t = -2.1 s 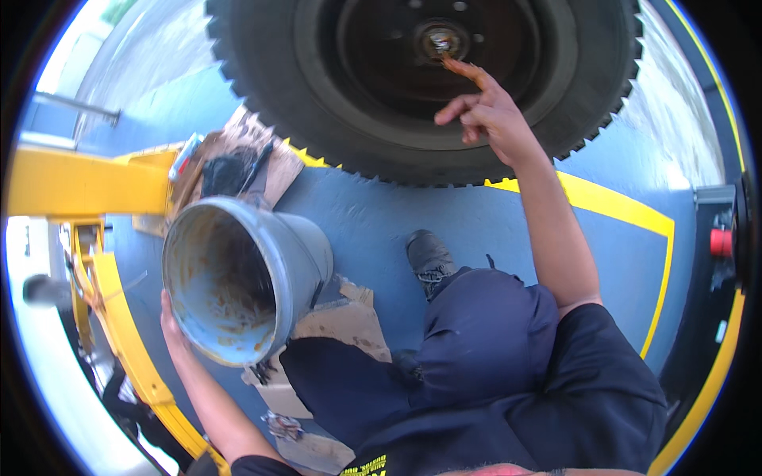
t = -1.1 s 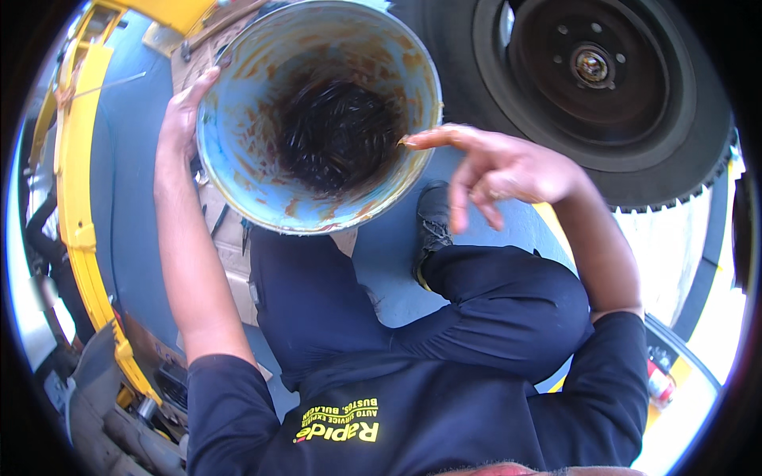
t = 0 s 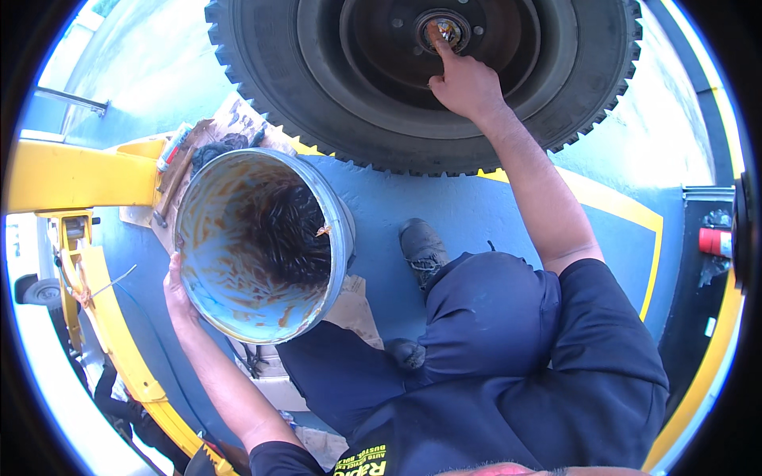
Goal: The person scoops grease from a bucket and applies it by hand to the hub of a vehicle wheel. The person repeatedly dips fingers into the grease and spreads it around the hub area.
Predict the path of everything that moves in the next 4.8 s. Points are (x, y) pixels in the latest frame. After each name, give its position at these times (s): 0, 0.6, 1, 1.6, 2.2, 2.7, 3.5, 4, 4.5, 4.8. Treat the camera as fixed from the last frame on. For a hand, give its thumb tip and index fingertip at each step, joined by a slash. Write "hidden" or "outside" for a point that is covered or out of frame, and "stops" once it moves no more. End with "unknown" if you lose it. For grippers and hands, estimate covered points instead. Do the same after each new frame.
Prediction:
right hand: (441, 77)/(432, 29) (488, 72)/(452, 44) (410, 193)/(349, 151) (446, 168)/(391, 146) (486, 62)/(467, 24) (443, 94)/(456, 42) (391, 190)/(318, 200) (475, 109)/(444, 71) (475, 84)/(459, 36) (434, 97)/(441, 48)

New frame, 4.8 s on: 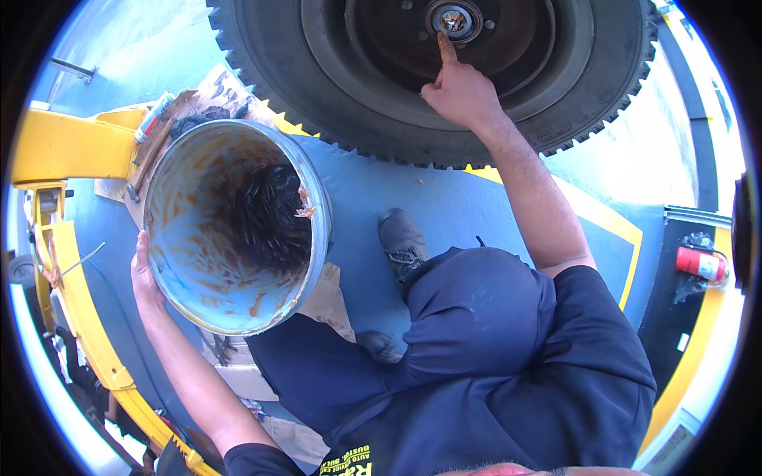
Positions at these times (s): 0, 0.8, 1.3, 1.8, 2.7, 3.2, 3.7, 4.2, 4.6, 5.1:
blue plastic grease bucket: (238, 226) (240, 226) (237, 227) (236, 226) (239, 226) (238, 225) (240, 224) (235, 231) (235, 229) (226, 243)
left hand: (140, 231)/(158, 226) (137, 233)/(155, 227) (132, 232)/(151, 227) (133, 234)/(151, 226) (138, 232)/(156, 227) (137, 234)/(155, 228) (139, 231)/(157, 224) (140, 234)/(158, 228) (141, 228)/(159, 223) (145, 216)/(166, 213)
right hand: (435, 85)/(448, 36) (425, 55)/(435, 37) (402, 15)/(394, 23) (441, 88)/(457, 41) (417, 47)/(433, 31) (440, 7)/(436, 1) (489, 78)/(474, 31) (451, 161)/(404, 108) (366, 242)/(285, 215) (380, 176)/(320, 173)

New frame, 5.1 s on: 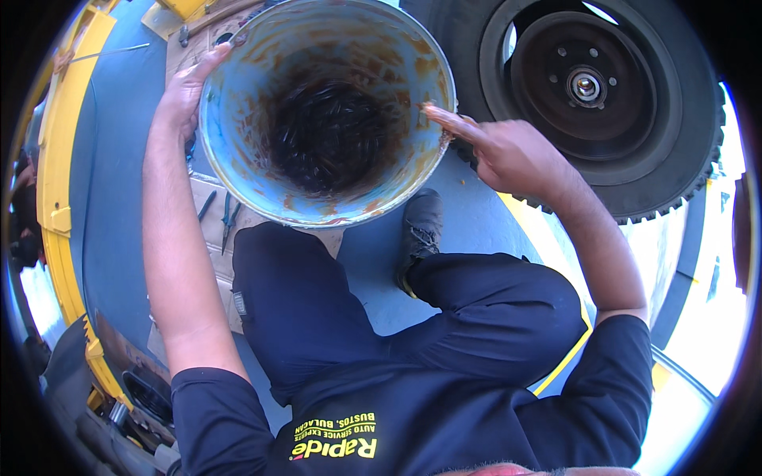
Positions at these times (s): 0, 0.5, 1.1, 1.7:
blue plastic grease bucket: (327, 113) (327, 108) (316, 142) (327, 105)
left hand: (222, 42)/(236, 57) (256, 39)/(258, 49) (251, 52)/(248, 71) (187, 248)/(188, 252)
right hand: (487, 152)/(444, 116) (526, 144)/(451, 108) (516, 154)/(476, 103) (582, 116)/(529, 88)

